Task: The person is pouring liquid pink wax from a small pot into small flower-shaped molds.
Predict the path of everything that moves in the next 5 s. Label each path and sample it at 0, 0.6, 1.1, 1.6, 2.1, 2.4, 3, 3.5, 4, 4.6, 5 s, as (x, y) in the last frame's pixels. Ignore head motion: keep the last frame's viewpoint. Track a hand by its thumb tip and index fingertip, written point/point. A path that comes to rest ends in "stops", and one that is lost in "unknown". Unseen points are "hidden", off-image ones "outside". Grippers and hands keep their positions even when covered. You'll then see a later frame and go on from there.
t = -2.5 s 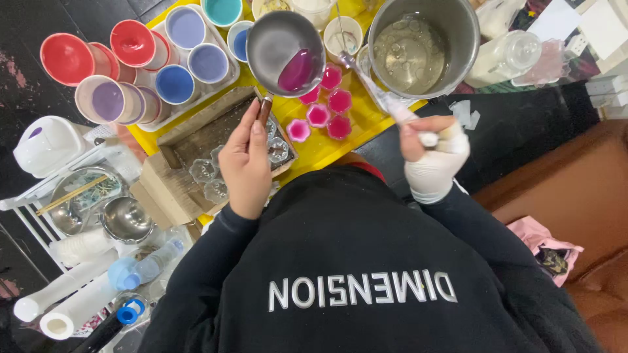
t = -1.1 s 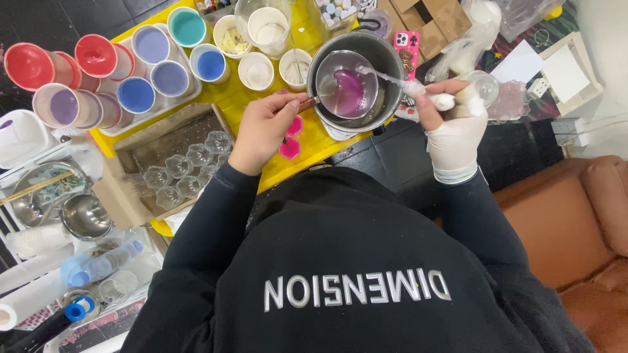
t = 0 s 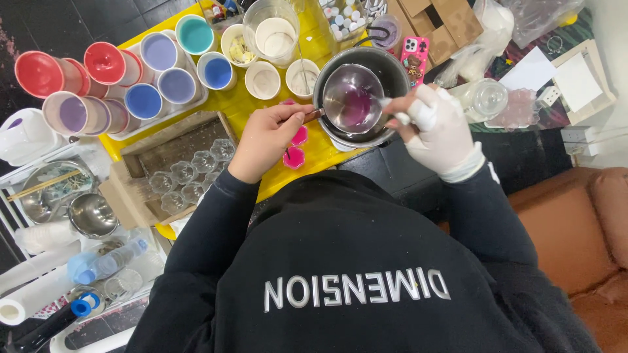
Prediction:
small steel pot with wooden handle: (353, 98) (356, 97) (357, 97) (357, 94) (357, 93) (354, 92) (352, 91) (352, 89) (360, 84) (338, 94) (357, 88)
metal spoon with white wrapped handle: (385, 104) (373, 125) (365, 126) (383, 89) (379, 101) (376, 97) (379, 94) (406, 78) (407, 94) (405, 103) (404, 98)
left hand: (302, 115)/(313, 108) (303, 116)/(315, 109) (304, 116)/(315, 108) (305, 118)/(316, 106) (304, 117)/(314, 106) (302, 117)/(312, 106) (299, 117)/(310, 105) (297, 116)/(310, 104) (296, 110)/(310, 101) (272, 120)/(288, 108) (286, 121)/(301, 103)
right hand: (388, 122)/(390, 111) (382, 144)/(381, 130) (367, 150)/(368, 136) (392, 115)/(396, 103) (394, 107)/(399, 102) (393, 103)/(397, 96) (398, 100)/(401, 94) (435, 93)/(439, 85) (442, 108)/(448, 99) (438, 119)/(443, 112) (444, 118)/(450, 112)

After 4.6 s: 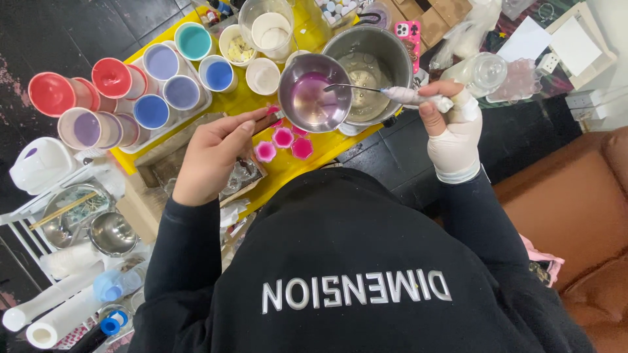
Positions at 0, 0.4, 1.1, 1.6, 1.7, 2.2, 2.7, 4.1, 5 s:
small steel pot with wooden handle: (315, 92) (331, 84) (308, 86) (273, 81) (273, 79) (280, 83) stops
metal spoon with white wrapped handle: (385, 92) (380, 88) (368, 103) (318, 107) (320, 106) (342, 109) (336, 117) (308, 119) (313, 113)
left hand: (251, 125)/(267, 112) (263, 125)/(278, 106) (250, 131)/(260, 114) (243, 138)/(240, 111) (246, 137)/(244, 110) (250, 140)/(249, 114) (251, 137)/(250, 112) (253, 141)/(252, 114) (263, 145)/(259, 118)
right hand: (419, 105)/(425, 97) (422, 104)/(429, 96) (405, 115)/(406, 103) (335, 132)/(344, 125) (331, 129)/(342, 125) (344, 135)/(350, 134) (340, 139)/(350, 139) (313, 138)/(319, 135) (325, 130)/(331, 127)

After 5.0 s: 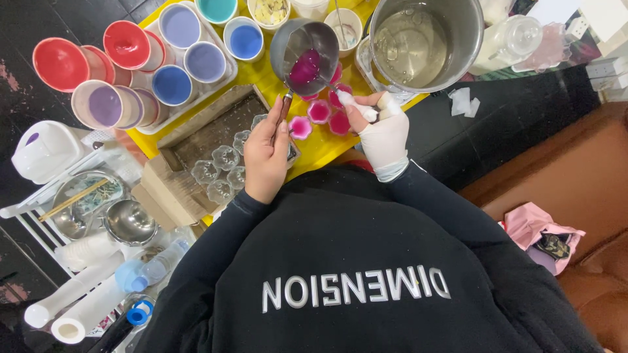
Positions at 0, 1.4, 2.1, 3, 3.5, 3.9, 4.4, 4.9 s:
small steel pot with wooden handle: (305, 57) (292, 51) (301, 49) (300, 49) (305, 50) (300, 45) (303, 49) (305, 51)
metal spoon with white wrapped handle: (336, 90) (364, 94) (337, 92) (359, 96) (337, 90) (359, 96) (359, 93) (334, 91)
right hand: (349, 108)/(355, 104) (366, 117)/(375, 116) (351, 106)/(357, 103) (362, 121)/(372, 121) (349, 106)/(356, 103) (370, 116)/(377, 113) (363, 119)/(372, 117) (347, 105)/(354, 104)

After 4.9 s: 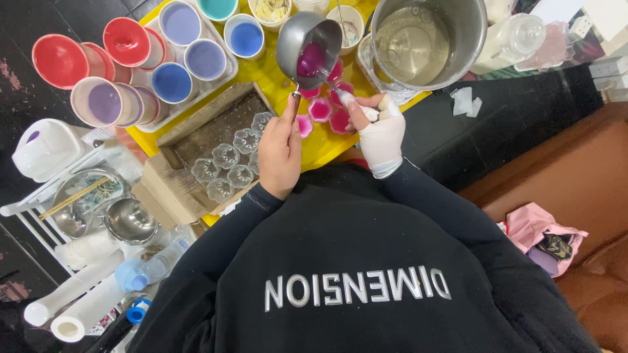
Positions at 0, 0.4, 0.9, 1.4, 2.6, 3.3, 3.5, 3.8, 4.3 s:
metal spoon with white wrapped handle: (338, 90) (363, 95) (363, 98) (336, 90) (358, 92) (351, 91) (365, 96) (360, 96) (349, 86)
right hand: (350, 105)/(357, 104) (375, 115)/(382, 113) (365, 126)/(373, 123) (346, 107)/(353, 106) (360, 117)/(371, 115) (366, 106)/(374, 106) (379, 114)/(386, 112) (363, 123)/(369, 121) (353, 109)/(362, 107)

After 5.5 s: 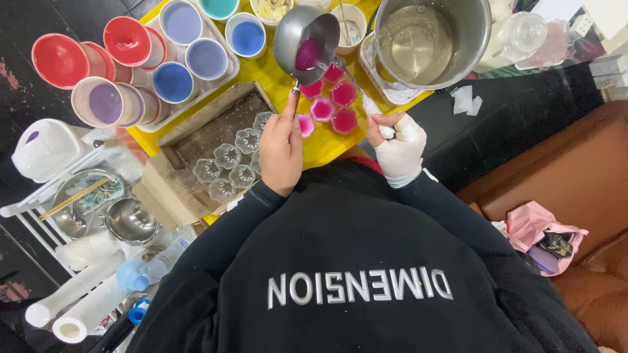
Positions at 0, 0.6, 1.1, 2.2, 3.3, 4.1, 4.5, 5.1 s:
metal spoon with white wrapped handle: (363, 94) (338, 86) (365, 94) (340, 90) (351, 87) (365, 95) (369, 94) (339, 94)
right hand: (370, 121)/(377, 122) (346, 106)/(355, 106) (379, 112)/(389, 112) (352, 104)/(361, 104) (355, 110)/(364, 109) (373, 119)/(379, 118) (375, 120)/(383, 122) (352, 113)/(359, 111)

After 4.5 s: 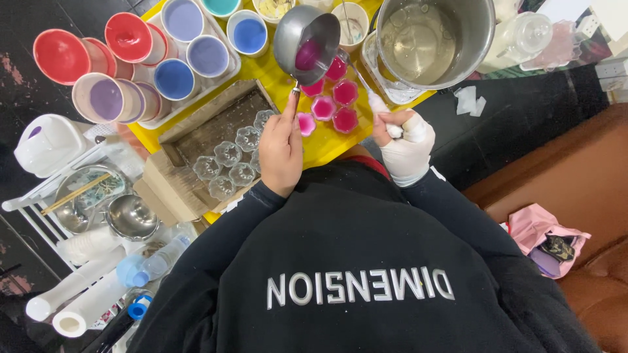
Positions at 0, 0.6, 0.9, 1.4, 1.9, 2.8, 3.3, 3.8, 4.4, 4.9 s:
metal spoon with white wrapped handle: (370, 92) (340, 93) (368, 90) (365, 93) (342, 87) (365, 94) (340, 88) (369, 92) (361, 90) (341, 88)
right hand: (376, 119)/(384, 121) (353, 112)/(360, 109) (380, 109)/(390, 108) (368, 121)/(376, 120) (355, 102)/(362, 102) (369, 123)/(377, 122) (352, 104)/(360, 105) (382, 111)/(390, 111) (366, 117)/(373, 114) (355, 101)/(362, 102)

